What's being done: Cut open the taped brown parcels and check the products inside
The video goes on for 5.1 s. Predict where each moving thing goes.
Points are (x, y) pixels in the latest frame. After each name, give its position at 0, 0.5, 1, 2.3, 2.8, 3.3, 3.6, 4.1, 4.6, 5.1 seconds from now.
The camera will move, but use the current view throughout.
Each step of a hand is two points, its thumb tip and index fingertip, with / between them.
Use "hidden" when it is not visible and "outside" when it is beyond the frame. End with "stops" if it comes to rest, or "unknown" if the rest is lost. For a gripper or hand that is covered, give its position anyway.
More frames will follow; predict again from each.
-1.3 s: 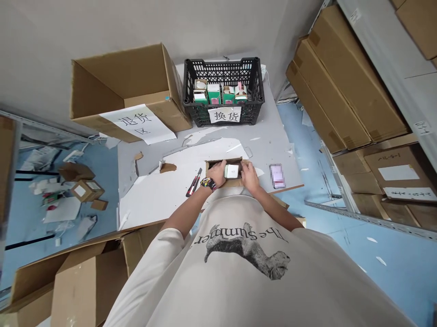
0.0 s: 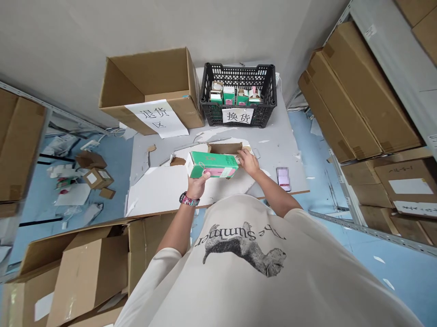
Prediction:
green and white product box: (213, 165) (224, 181) (227, 181) (225, 178) (225, 180) (226, 180) (224, 180) (225, 181) (227, 174) (227, 179)
cream bottle with silver cap: hidden hidden hidden hidden (227, 177) (227, 177) (226, 177) (227, 177) (227, 161) (223, 153)
left hand: (210, 171)/(206, 159) (229, 188)/(220, 176) (231, 189)/(225, 177) (217, 182)/(220, 167) (225, 183)/(224, 173) (221, 184)/(221, 174) (229, 183)/(224, 170) (229, 184)/(224, 170) (228, 182)/(223, 167) (213, 167)/(216, 159)
right hand: (241, 158)/(237, 152) (252, 163)/(248, 157) (238, 179)/(233, 173) (231, 179)/(225, 171) (230, 177)/(226, 174) (231, 178)/(229, 171) (230, 179)/(227, 173) (230, 180)/(220, 176) (230, 165)/(225, 158) (231, 150)/(230, 136)

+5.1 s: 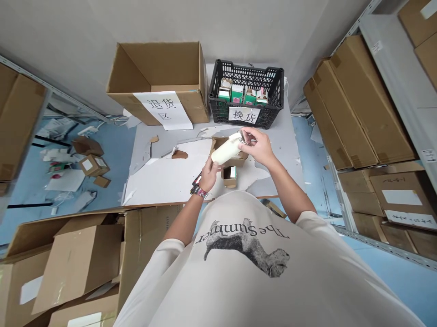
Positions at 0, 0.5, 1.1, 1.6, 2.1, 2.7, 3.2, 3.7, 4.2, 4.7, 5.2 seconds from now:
cream bottle with silver cap: (228, 149) (222, 148) (221, 152) (219, 146) (218, 145) (217, 155) (221, 161) (240, 159) stops
left hand: (217, 161)/(220, 155) (202, 156)/(203, 145) (196, 151)/(208, 152) (206, 165)/(204, 150) (194, 155)/(198, 146) (211, 172)/(197, 152) (220, 182)/(212, 161) (221, 179)/(223, 169) (227, 180)/(227, 175) (227, 180)/(227, 175) (225, 180)/(223, 175)
right hand: (238, 146)/(237, 133) (237, 149)/(237, 129) (235, 154)/(235, 132) (232, 139)/(235, 120) (239, 136)/(241, 124) (236, 144)/(232, 135) (226, 160)/(237, 130) (246, 156)/(258, 140) (245, 158)/(255, 145) (250, 157)/(261, 145) (249, 158)/(260, 147)

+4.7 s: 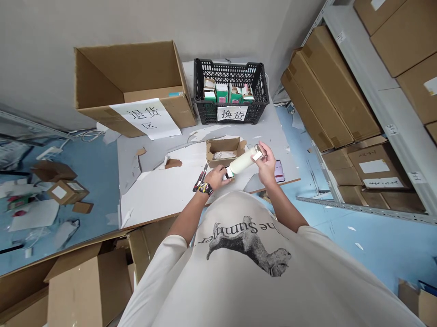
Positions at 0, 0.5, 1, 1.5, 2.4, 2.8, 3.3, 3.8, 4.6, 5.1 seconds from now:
cream bottle with silver cap: (244, 161) (243, 162) (245, 161) (237, 162) (237, 162) (231, 166) stops
left hand: (229, 180)/(228, 175) (226, 180)/(224, 176) (220, 175)/(224, 175) (233, 176)/(228, 169) (230, 174)/(228, 168) (231, 175)/(226, 167) (230, 176)/(227, 167) (231, 177)/(229, 167) (229, 174)/(226, 166) (226, 173)/(222, 163)
right hand: (251, 155)/(258, 142) (250, 156)/(257, 143) (251, 156)/(257, 145) (241, 158)/(247, 145) (237, 165)/(237, 149) (232, 171)/(227, 156) (233, 174)/(225, 161) (234, 173)/(227, 163) (231, 174)/(227, 165) (238, 167)/(238, 161)

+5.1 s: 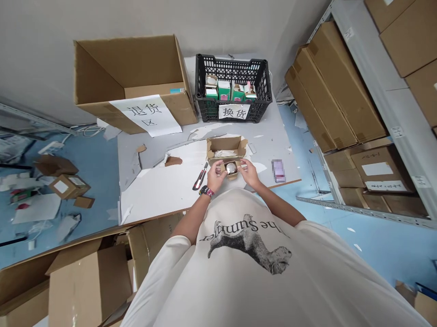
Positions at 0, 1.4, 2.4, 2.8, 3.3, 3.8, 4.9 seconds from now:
green and white product box: (231, 170) (230, 173) (231, 172) (231, 170) (231, 172) (233, 172) (224, 45)
left hand: (226, 172)/(223, 162) (226, 172)/(225, 169) (225, 171)/(229, 165) (232, 178)/(228, 166) (231, 177)/(229, 169) (231, 183)/(231, 168) (221, 89)/(220, 74)
right hand: (239, 167)/(239, 160) (237, 180)/(231, 165) (234, 165)/(233, 163) (237, 168)/(234, 163) (230, 179)/(231, 167) (232, 184)/(233, 160) (221, 57)/(220, 25)

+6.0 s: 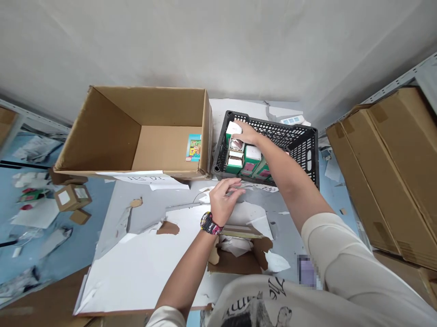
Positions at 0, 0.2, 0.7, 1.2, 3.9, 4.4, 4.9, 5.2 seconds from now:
small brown cardboard parcel: (238, 252) (238, 252) (238, 252) (238, 252) (241, 249) (240, 250) (280, 276) outside
left hand: (245, 188)/(241, 181) (232, 185)/(238, 180) (242, 215)/(256, 205) (217, 223)/(218, 213) unknown
right hand: (230, 136)/(231, 123) (233, 129)/(239, 121) (249, 141)/(249, 132) (273, 243)/(271, 228) (262, 262)/(258, 250) (265, 262)/(262, 252) (302, 317)/(295, 301) outside

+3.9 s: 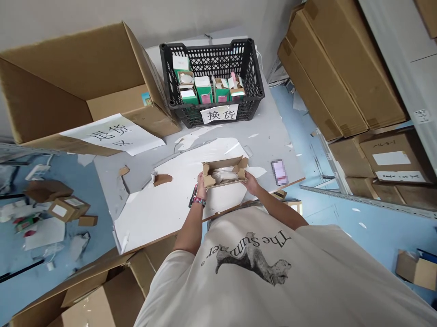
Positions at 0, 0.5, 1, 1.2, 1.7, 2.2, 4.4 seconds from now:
small brown cardboard parcel: (224, 173) (223, 174) (256, 176) (289, 197) (325, 249) (298, 245) hidden
right hand: (242, 174)/(238, 170) (243, 173)/(241, 171) (275, 191)/(271, 187) (304, 217)/(299, 210) (337, 277)/(328, 266) (322, 287)/(315, 283) outside

